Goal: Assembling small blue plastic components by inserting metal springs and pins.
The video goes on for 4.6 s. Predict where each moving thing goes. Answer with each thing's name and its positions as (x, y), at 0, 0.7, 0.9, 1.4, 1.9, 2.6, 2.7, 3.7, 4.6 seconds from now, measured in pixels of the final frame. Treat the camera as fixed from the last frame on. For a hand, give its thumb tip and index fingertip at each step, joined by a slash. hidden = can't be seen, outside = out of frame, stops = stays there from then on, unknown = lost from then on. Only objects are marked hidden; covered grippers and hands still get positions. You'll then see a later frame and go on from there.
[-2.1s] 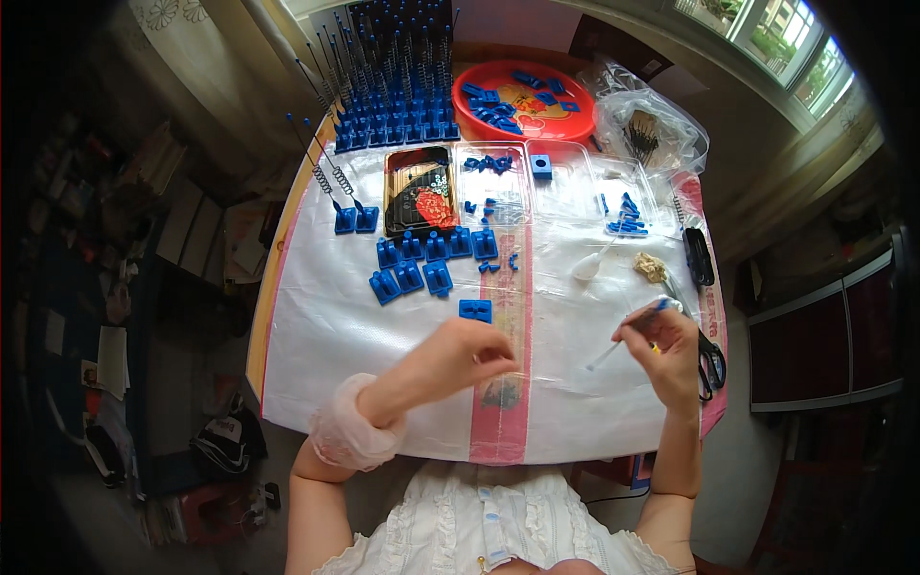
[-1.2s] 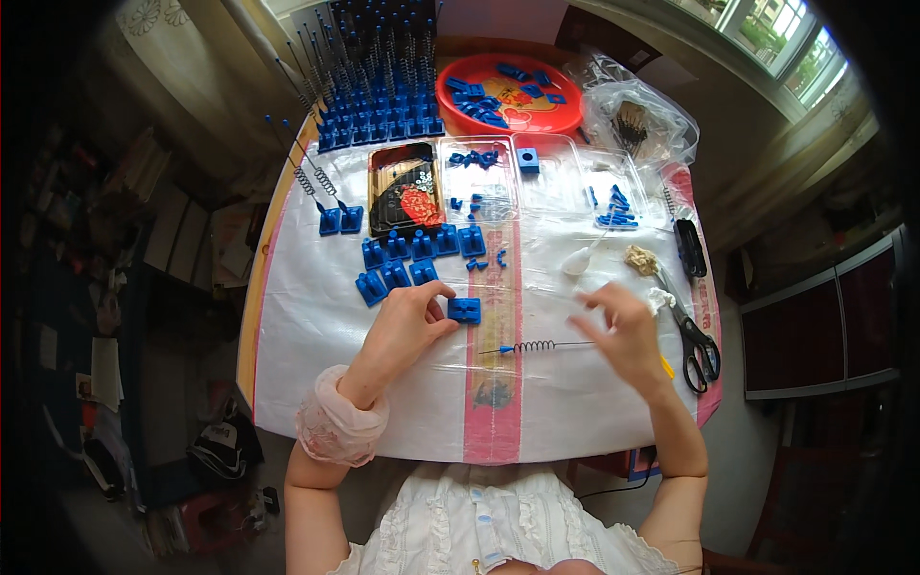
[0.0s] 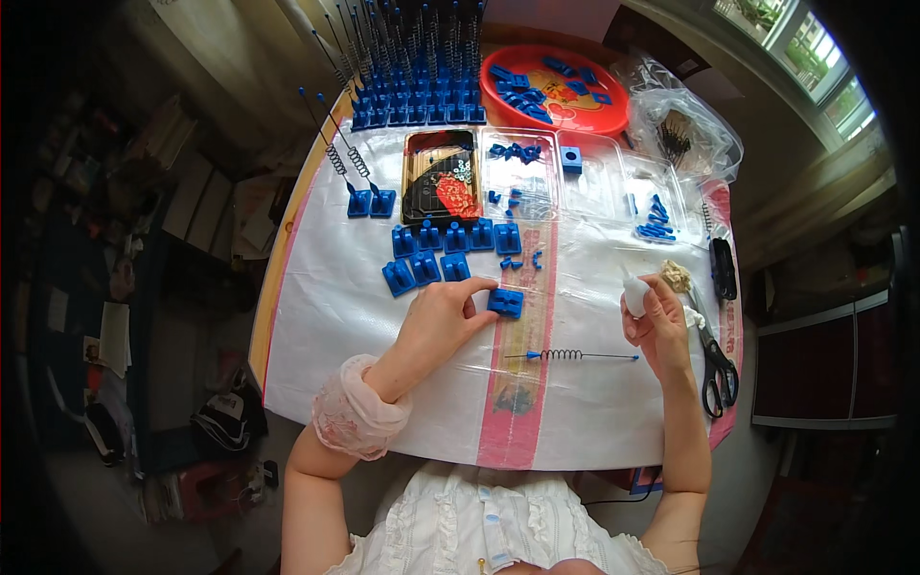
small white glue bottle: (635, 295) (620, 306) (616, 305) (617, 310) stops
right hand: (652, 287)/(632, 286) (626, 299)/(624, 302) (624, 299)/(624, 302) (621, 304)/(623, 310) stops

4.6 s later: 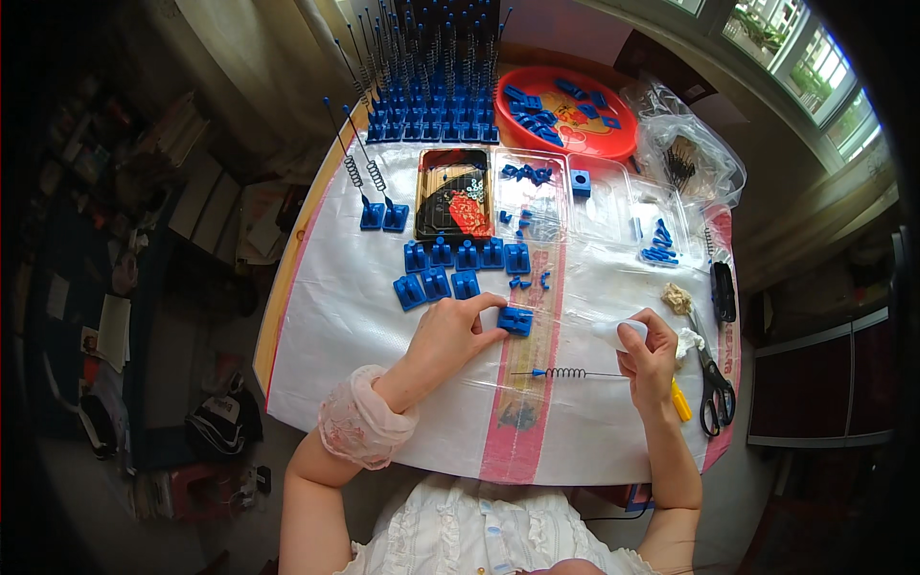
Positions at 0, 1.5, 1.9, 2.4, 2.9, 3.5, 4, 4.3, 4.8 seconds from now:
metal rod with spring and blue tips: (576, 374) (576, 374) (576, 374) (578, 373) (580, 373) (584, 374) (604, 330) (607, 324) (607, 340)
small white glue bottle: (618, 333) (669, 293) (669, 292) (645, 299) (627, 302) (621, 306) stops
left hand: (503, 333)/(502, 307) (499, 334)/(499, 306) (494, 335)/(494, 301) (528, 375)/(528, 359) (528, 378)/(528, 371) (525, 382)/(528, 374) (551, 369)/(563, 373) (547, 362)/(563, 366) (550, 367)/(556, 359)
right hand: (621, 325)/(627, 335) (668, 298)/(667, 281) (663, 299)/(667, 285) (626, 302)/(631, 299) (611, 311)/(629, 302) (682, 310)/(689, 287) (591, 379)/(582, 356) (582, 349)/(568, 334) (583, 357)/(568, 348)

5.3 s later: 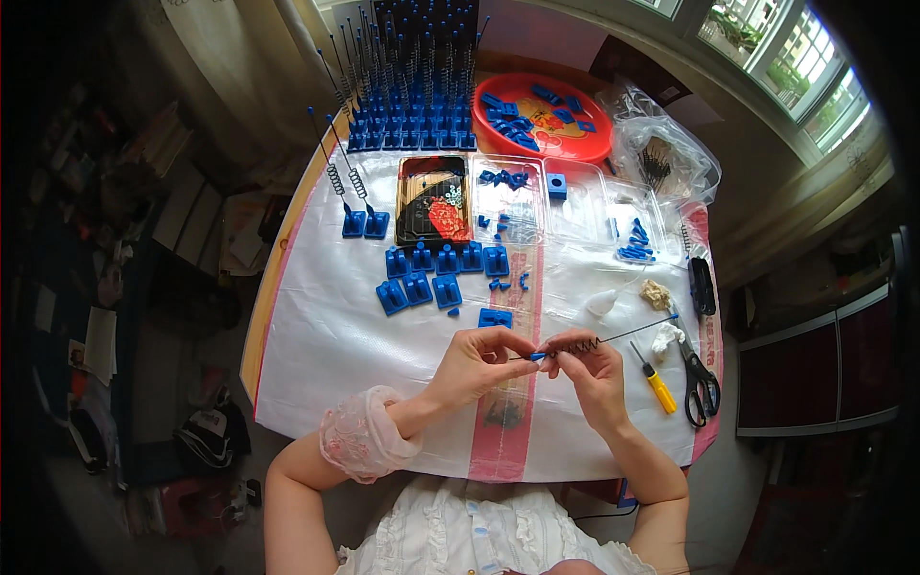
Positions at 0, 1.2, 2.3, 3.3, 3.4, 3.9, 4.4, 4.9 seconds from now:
metal rod with spring and blue tips: (589, 344) (608, 316) (554, 288) (549, 290) (549, 290) (547, 288) (547, 289) (542, 294)
left hand: (533, 364)/(534, 353) (488, 332)/(484, 305) stops
right hand: (560, 355)/(553, 343) (567, 338)/(561, 325) (525, 311)/(520, 302) (515, 312)/(515, 299) stops

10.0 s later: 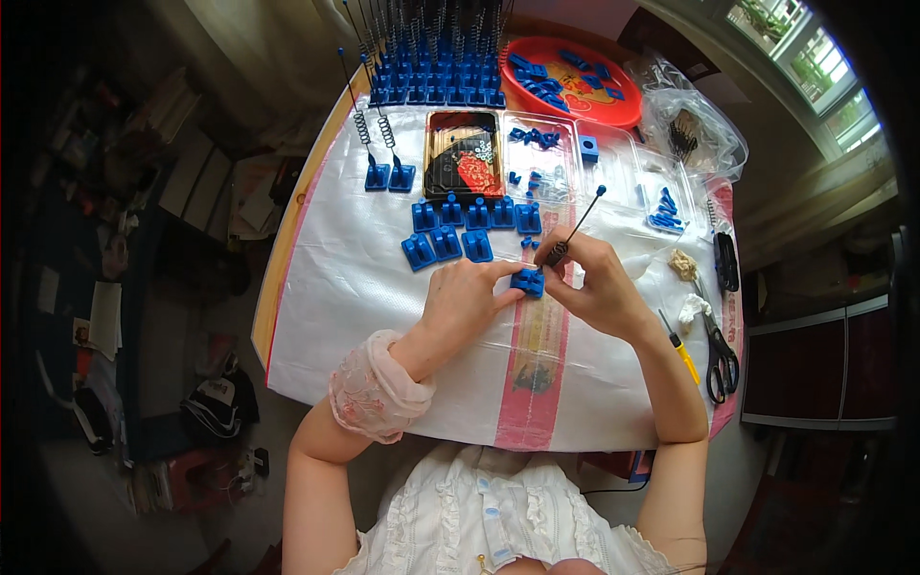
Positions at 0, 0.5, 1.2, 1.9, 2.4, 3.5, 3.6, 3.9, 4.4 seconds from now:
left hand: (522, 294)/(520, 268) (521, 295)/(519, 269) (520, 295)/(518, 269) (479, 227)/(468, 228) (487, 240)/(480, 236) (479, 240)/(480, 238) (481, 240)/(482, 239) (486, 244)/(488, 241) (491, 245)/(498, 246)

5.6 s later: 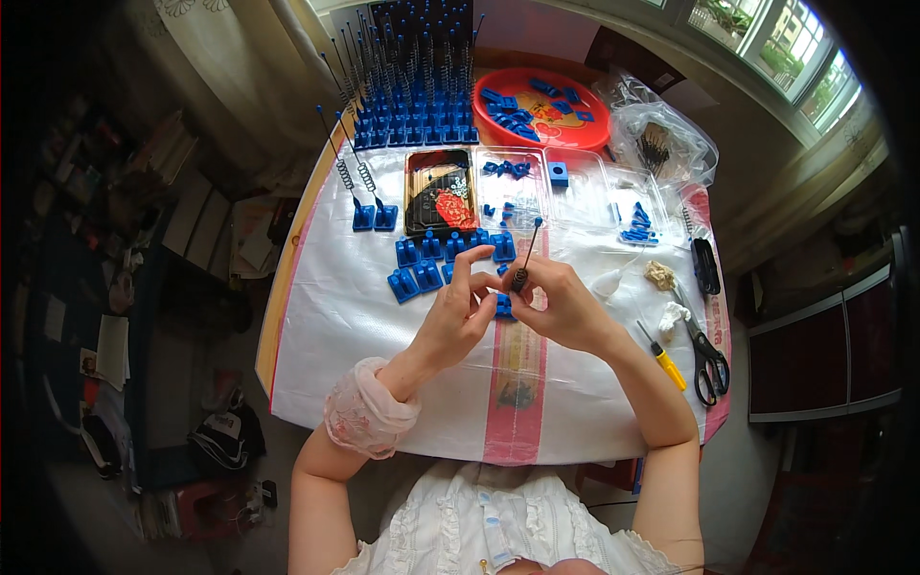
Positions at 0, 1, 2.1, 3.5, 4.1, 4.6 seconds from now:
small white glue bottle: (607, 285) (607, 285) hidden (631, 284) (631, 289) (607, 297)
left hand: (493, 297)/(490, 251) (510, 300)/(518, 246) (512, 298)/(514, 249) stops
right hand: (511, 303)/(514, 289) (518, 295)/(519, 286) (576, 292)/(573, 264) (626, 294)/(628, 279) (638, 277)/(630, 283) (609, 285)/(609, 296)

